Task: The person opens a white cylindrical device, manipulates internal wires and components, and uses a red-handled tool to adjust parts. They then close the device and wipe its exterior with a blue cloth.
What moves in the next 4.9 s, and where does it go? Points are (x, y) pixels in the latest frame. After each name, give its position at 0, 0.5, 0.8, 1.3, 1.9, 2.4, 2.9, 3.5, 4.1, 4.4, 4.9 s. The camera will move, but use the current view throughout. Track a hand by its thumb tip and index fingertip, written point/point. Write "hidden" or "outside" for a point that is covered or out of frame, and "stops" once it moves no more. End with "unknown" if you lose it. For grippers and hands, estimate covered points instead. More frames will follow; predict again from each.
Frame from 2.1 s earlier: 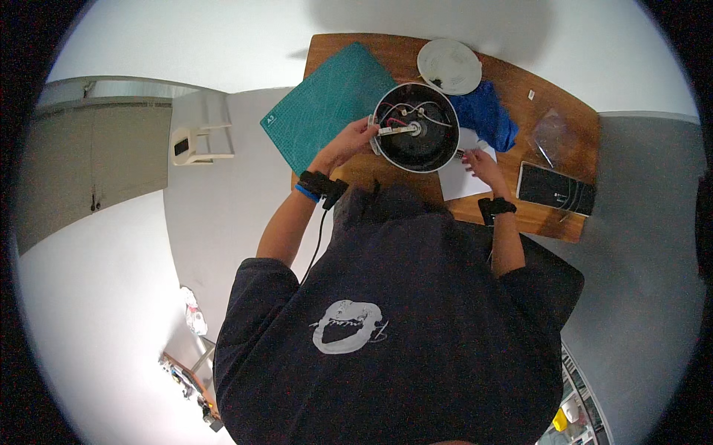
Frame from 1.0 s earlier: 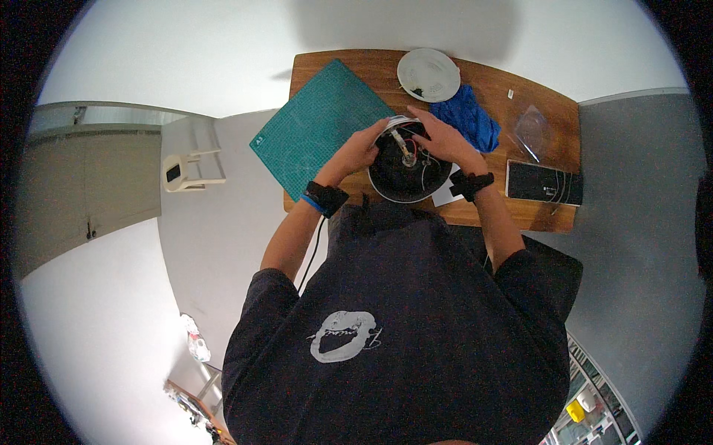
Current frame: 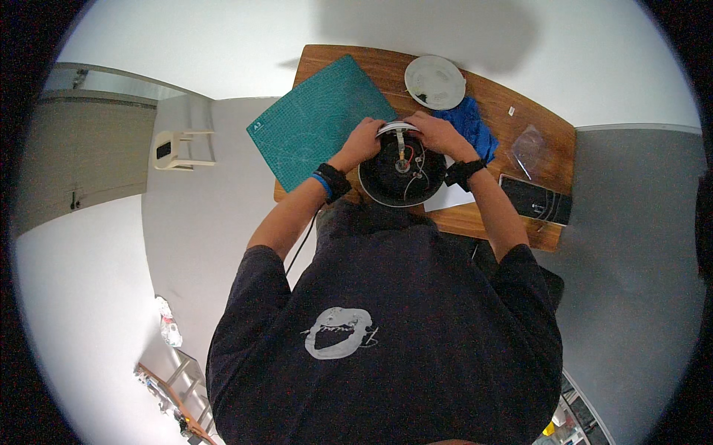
white rice cooker body: (402, 165) (402, 177) (404, 179) (405, 173) (388, 140) (387, 146) (388, 136) stops
red stars-and-stripes brush: hidden hidden hidden hidden (458, 155) (458, 155) (458, 155) (452, 150) (450, 159) (450, 143) (421, 148)
left hand: (377, 138)/(386, 127) (375, 153)/(387, 143) (381, 152)/(385, 148) (381, 146)/(393, 135) (368, 142)/(387, 114) (367, 164)/(382, 130) (368, 167)/(380, 135) (378, 142)/(377, 129) (386, 140)/(384, 105) (386, 142)/(381, 105) (388, 150)/(384, 104)
right hand: (414, 133)/(404, 121) (413, 151)/(406, 142) (418, 154)/(411, 144) (422, 149)/(416, 131) (407, 158)/(406, 122) (398, 174)/(397, 135) (398, 171)/(393, 137) (445, 157)/(451, 146) (454, 169)/(461, 158) (453, 154)/(460, 152) (430, 166)/(434, 157)

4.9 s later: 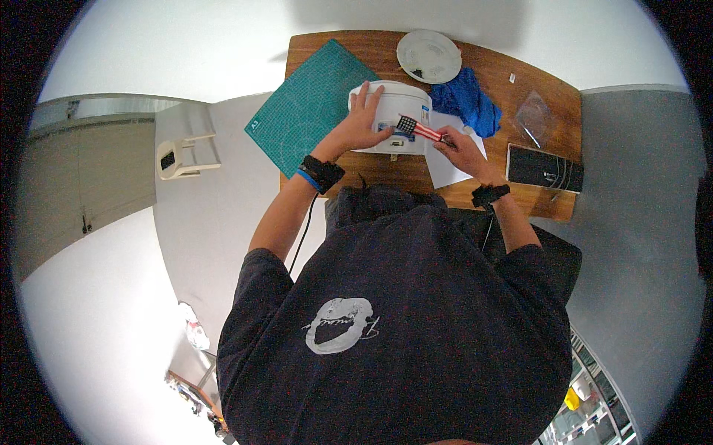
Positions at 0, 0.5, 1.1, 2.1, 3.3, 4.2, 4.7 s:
red stars-and-stripes brush: (422, 130) (419, 130) (429, 119) (460, 114) (426, 119) (460, 142) (460, 142)
left hand: (391, 132)/(380, 86) (387, 159)/(373, 89) (399, 153)/(379, 84) (403, 127)/(377, 85) (392, 148)/(373, 84) (385, 147)/(397, 104) (375, 115)/(372, 86)
right hand: (435, 143)/(438, 134) (431, 143)/(437, 142) (442, 136)/(445, 132) (453, 136)/(458, 139) (442, 137)/(442, 134) (438, 151)/(447, 120) (439, 116)/(440, 99)

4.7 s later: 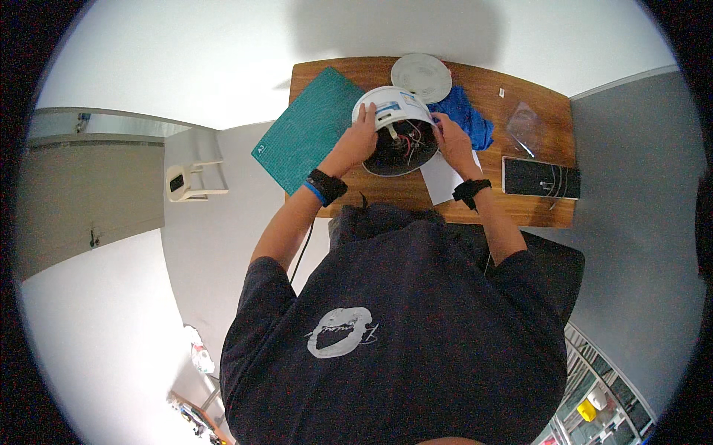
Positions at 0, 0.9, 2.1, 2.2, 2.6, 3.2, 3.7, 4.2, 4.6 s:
round white plastic cover: (421, 78) (421, 78) (421, 78) (421, 78) (421, 78) (421, 83) (429, 64) (402, 99) (410, 101)
left hand: (373, 133)/(369, 106) (358, 131)/(352, 121) (377, 127)/(377, 94) (380, 126)/(378, 93) (375, 132)/(368, 100) (376, 135)/(369, 103) (377, 137)/(370, 102) (380, 139)/(373, 103) (382, 139)/(377, 103)
right hand: (433, 131)/(433, 115) (430, 135)/(435, 114) (433, 125)/(430, 108) (434, 125)/(431, 107) (429, 120)/(426, 109) (440, 99)/(441, 102) (444, 94)/(456, 79) (437, 133)/(428, 110) (441, 139)/(438, 116)

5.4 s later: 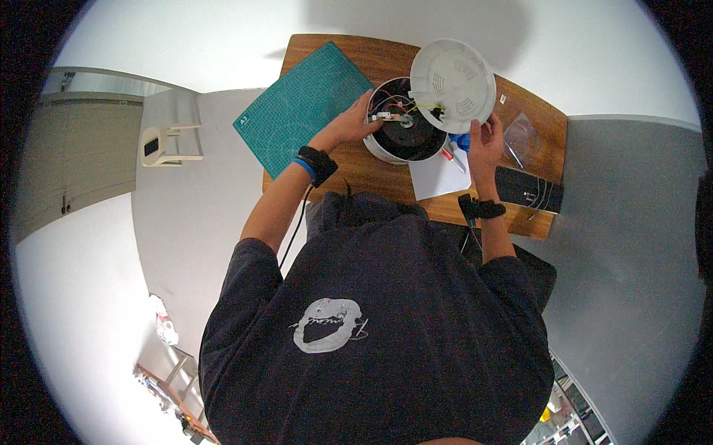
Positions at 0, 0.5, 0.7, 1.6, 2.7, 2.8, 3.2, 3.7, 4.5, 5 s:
round white plastic cover: (452, 87) (472, 92) (461, 98) (446, 101) (435, 101) (436, 101) (437, 101) (429, 93) (432, 97) (447, 99)
left hand: (379, 121)/(377, 90) (372, 123)/(373, 89) (372, 122)/(380, 103) (387, 124)/(384, 109) (387, 117)/(387, 109) (388, 119)/(388, 111) (389, 120)/(391, 114) (384, 125)/(385, 119) (380, 127)/(383, 120) (400, 123)/(393, 120)
right hand: (470, 122)/(482, 111) (493, 125)/(494, 119) (487, 128)/(487, 123) (477, 129)/(469, 125) (461, 128)/(459, 125) (461, 128)/(458, 125) (462, 128)/(458, 125) (492, 130)/(491, 129) (508, 147)/(511, 150) (514, 132)/(515, 132)

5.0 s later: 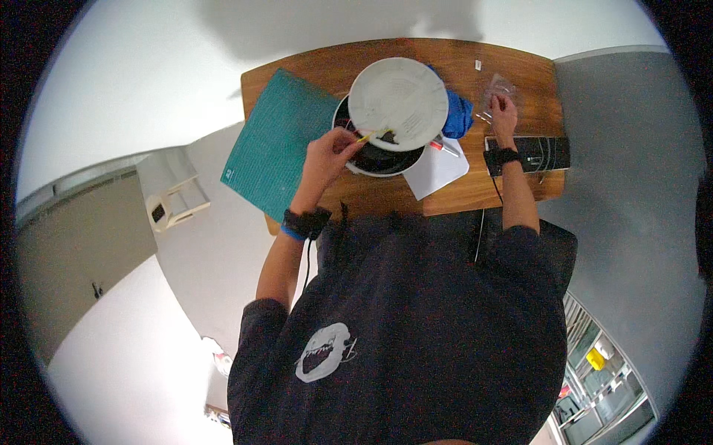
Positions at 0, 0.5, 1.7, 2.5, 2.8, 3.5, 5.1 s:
right hand: (491, 97)/(493, 96) (388, 146)/(386, 138) (379, 147)/(376, 142) (380, 149)/(377, 143) (379, 151)/(376, 145) (377, 149)/(376, 142) (372, 149)/(374, 140)

